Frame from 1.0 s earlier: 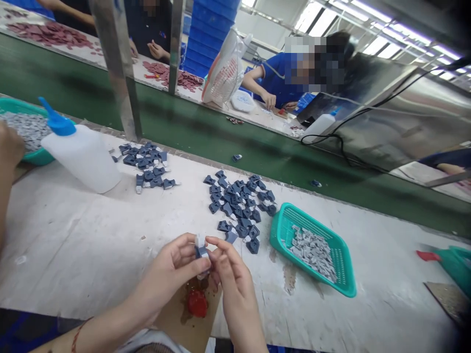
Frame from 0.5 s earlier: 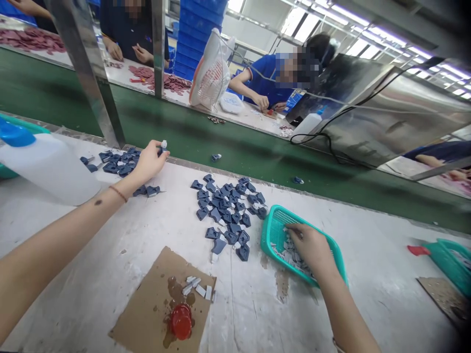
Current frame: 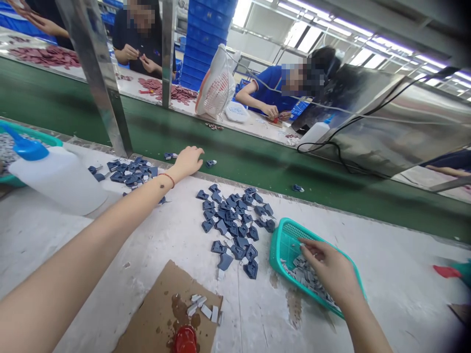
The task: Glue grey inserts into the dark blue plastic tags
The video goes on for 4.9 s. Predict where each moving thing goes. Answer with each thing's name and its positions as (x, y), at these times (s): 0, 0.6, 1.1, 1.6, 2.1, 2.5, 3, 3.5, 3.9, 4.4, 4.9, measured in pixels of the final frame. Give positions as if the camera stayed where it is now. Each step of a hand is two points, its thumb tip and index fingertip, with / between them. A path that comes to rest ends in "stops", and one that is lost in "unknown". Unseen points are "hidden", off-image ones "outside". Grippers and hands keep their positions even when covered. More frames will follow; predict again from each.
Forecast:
dark blue plastic tag: (211, 163) (208, 165) (189, 222) (145, 306) (141, 344) outside outside outside (178, 304) (175, 193) (186, 159)
small grey insert: hidden (254, 307) (253, 312) (198, 351) (174, 352) outside outside hidden hidden hidden hidden
left hand: (204, 161)/(203, 155) (208, 170)/(208, 163) (190, 217)/(192, 211) (145, 307)/(147, 296) (144, 343)/(148, 331) outside/(159, 345) outside/(155, 350) outside/(159, 344) (181, 302)/(183, 290) (177, 193)/(179, 189) (189, 154)/(187, 152)
right hand: (303, 246)/(298, 243) (259, 320)/(256, 314) (259, 321)/(254, 312) outside outside outside outside (163, 339)/(158, 322) (247, 302)/(230, 286) (295, 260)/(290, 260) (295, 260)/(294, 260)

